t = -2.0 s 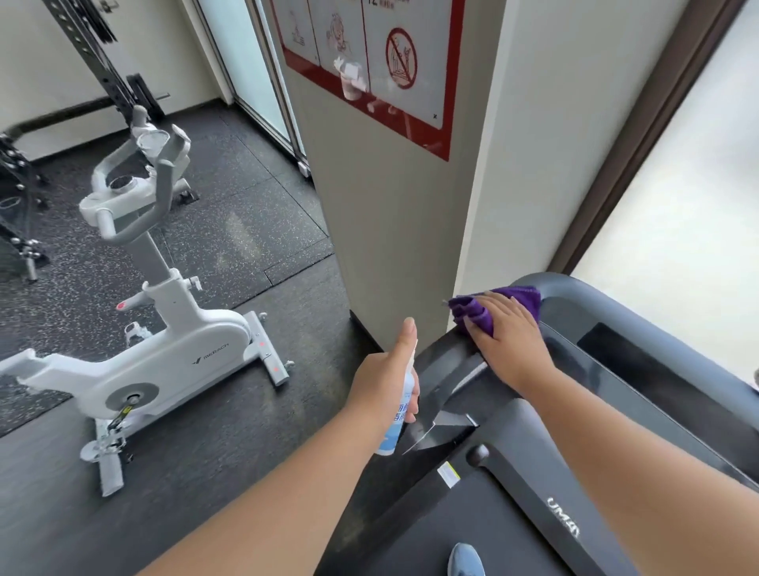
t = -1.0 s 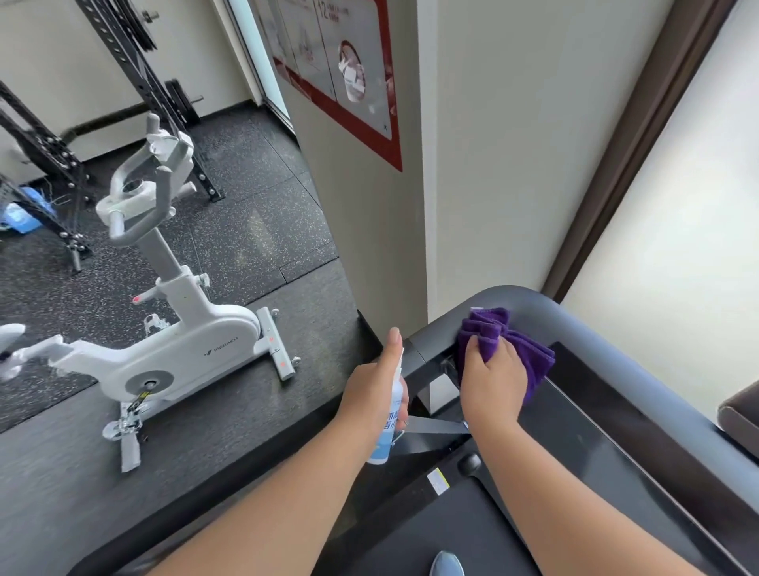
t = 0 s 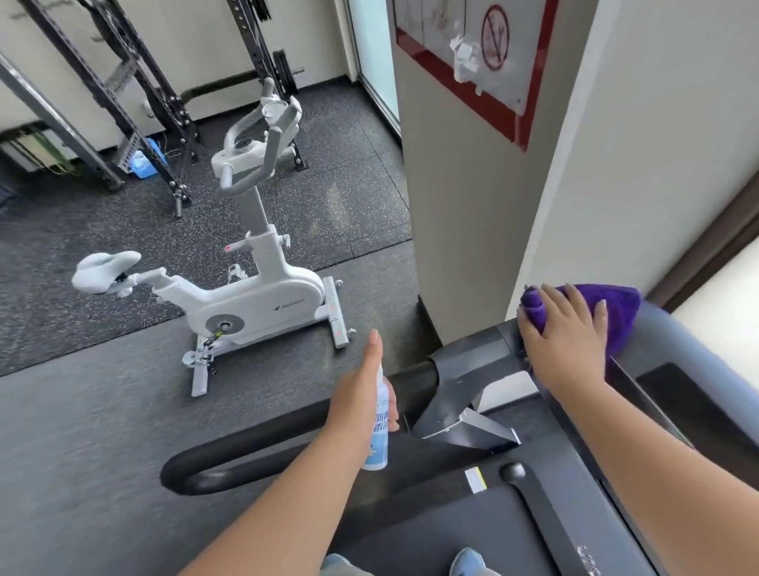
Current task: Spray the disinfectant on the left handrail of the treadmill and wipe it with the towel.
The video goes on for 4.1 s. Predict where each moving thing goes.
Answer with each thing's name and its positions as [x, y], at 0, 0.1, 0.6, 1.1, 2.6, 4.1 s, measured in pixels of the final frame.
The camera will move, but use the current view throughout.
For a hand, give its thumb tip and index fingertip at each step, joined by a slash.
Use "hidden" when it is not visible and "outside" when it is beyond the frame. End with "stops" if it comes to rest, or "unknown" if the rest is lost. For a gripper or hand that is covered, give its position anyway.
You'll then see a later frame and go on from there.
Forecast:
white and blue disinfectant spray bottle: [379, 419] [372, 425] [336, 433] [287, 440] [194, 476] [171, 499]
purple towel: [584, 315] [575, 317] [482, 344] [478, 342] [351, 396] [337, 394]
left hand: [375, 331]/[388, 403] [370, 335]/[380, 409] [362, 361]/[346, 419] [320, 376]/[295, 426] [215, 391]/[202, 457] [186, 413]/[182, 485]
right hand: [527, 312]/[535, 294] [514, 315]/[523, 300] [427, 354]/[439, 337] [446, 337]/[445, 335] [306, 393]/[319, 388] [309, 378]/[315, 415]

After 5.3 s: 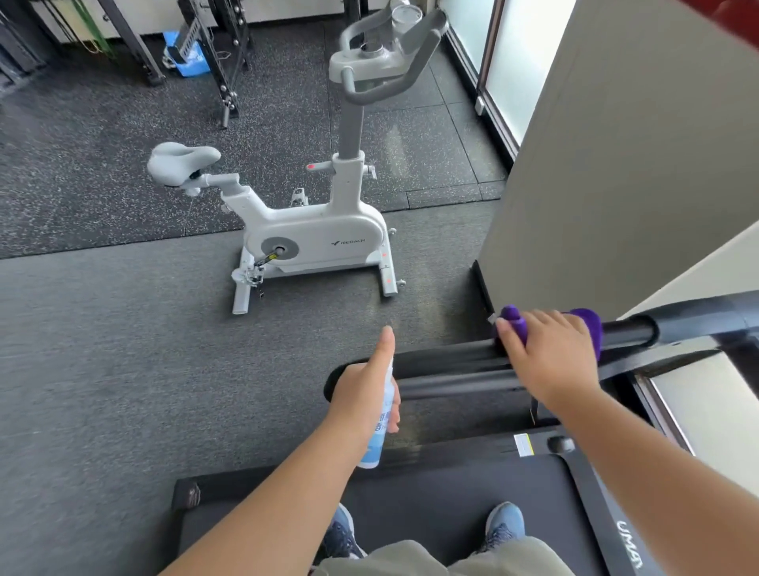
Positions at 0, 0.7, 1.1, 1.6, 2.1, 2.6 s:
white and blue disinfectant spray bottle: [381, 417] [263, 422] [225, 430] [251, 418] [361, 399] [408, 383]
purple towel: [555, 329] [428, 350] [357, 360] [398, 356] [460, 349] [584, 396]
left hand: [389, 328]/[390, 400] [268, 332]/[274, 403] [233, 339]/[241, 410] [259, 328]/[268, 399] [376, 311]/[375, 388] [424, 301]/[419, 373]
right hand: [504, 319]/[521, 346] [366, 334]/[390, 366] [306, 403]/[325, 392] unknown

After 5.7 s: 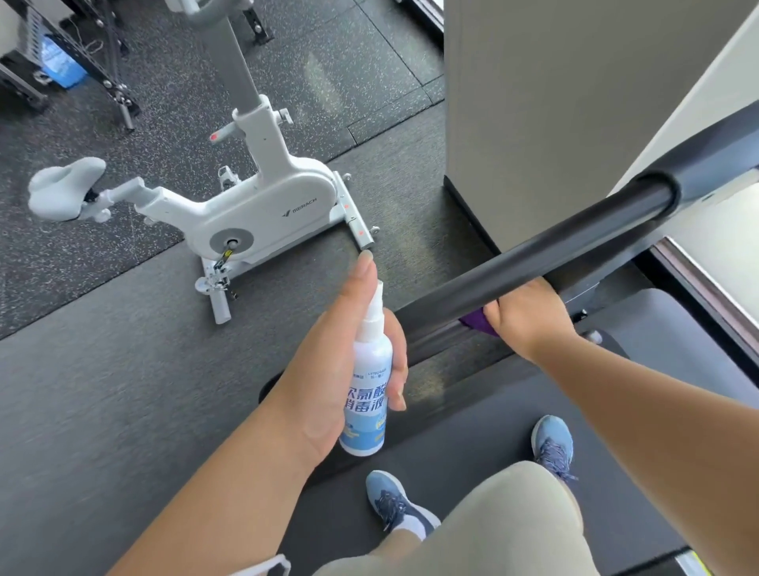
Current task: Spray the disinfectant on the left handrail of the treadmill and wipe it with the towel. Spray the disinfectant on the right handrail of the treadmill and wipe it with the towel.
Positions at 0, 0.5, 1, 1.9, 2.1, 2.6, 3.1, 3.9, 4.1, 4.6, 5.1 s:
white and blue disinfectant spray bottle: [369, 378] [246, 399] [178, 421] [588, 560] outside hidden hidden hidden hidden hidden hidden
purple towel: [480, 321] hidden hidden [758, 483] outside hidden hidden hidden hidden hidden hidden
left hand: [370, 266]/[391, 370] [231, 283]/[277, 388] [146, 288]/[212, 401] [682, 371]/[611, 520] outside unknown

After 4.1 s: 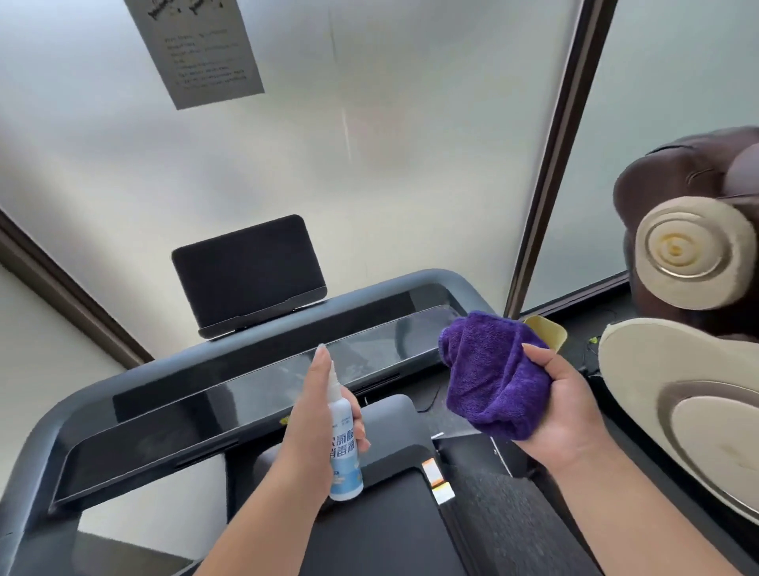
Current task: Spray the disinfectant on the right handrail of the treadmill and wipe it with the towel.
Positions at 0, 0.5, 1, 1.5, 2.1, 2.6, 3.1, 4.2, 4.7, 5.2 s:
white and blue disinfectant spray bottle: [342, 437] [419, 375] [399, 285] [411, 296] [455, 339] [420, 332] [404, 304] [476, 371] [518, 429] [452, 375]
purple towel: [496, 374] [563, 392] [533, 384] [540, 389] [612, 418] [523, 338] [462, 294] [519, 360] [611, 475] [544, 388]
left hand: [327, 349]/[348, 421] [431, 300]/[429, 366] [442, 241]/[417, 274] [453, 258]/[434, 289] [506, 303]/[467, 342] [448, 288]/[429, 333] [424, 264]/[414, 308] [502, 318]/[491, 373] [542, 361]/[530, 431] [478, 322]/[467, 379]
right hand: [517, 349]/[500, 336] [597, 372]/[575, 361] [561, 370]/[552, 360] [567, 377]/[567, 370] [650, 411]/[650, 402] [498, 335]/[517, 335] [446, 301]/[478, 284] [504, 374]/[529, 343] [598, 499]/[632, 458] [523, 382]/[563, 376]

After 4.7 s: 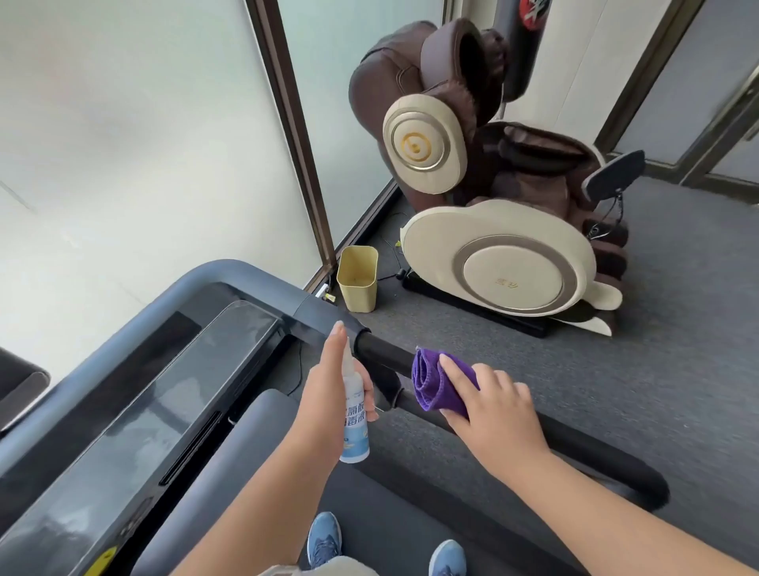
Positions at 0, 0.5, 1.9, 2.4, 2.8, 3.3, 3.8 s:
white and blue disinfectant spray bottle: [353, 406] [266, 392] [589, 523] [546, 507] [450, 468] [334, 456] [446, 479]
purple towel: [442, 380] [365, 337] [633, 471] [650, 484] [567, 430] [400, 361] [502, 412]
left hand: [344, 326]/[366, 398] [265, 316]/[285, 383] [597, 426]/[597, 508] [550, 412]/[553, 494] [452, 383]/[461, 459] [343, 376]/[353, 447] [457, 392]/[459, 470]
right hand: [442, 407]/[450, 355] [344, 345]/[376, 314] [632, 485]/[632, 439] [651, 472]/[635, 466] [537, 435]/[536, 397] [412, 308]/[424, 325] [506, 383]/[525, 413]

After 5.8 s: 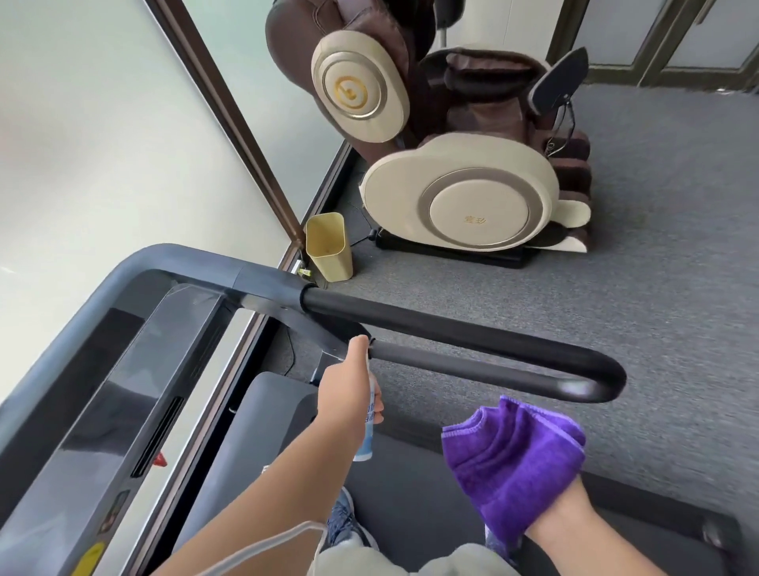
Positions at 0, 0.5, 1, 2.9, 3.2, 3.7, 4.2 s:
white and blue disinfectant spray bottle: hidden hidden hidden [302, 418] [326, 412] [304, 426] [322, 435]
purple towel: hidden hidden hidden [342, 328] [361, 348] [356, 340] [378, 337]

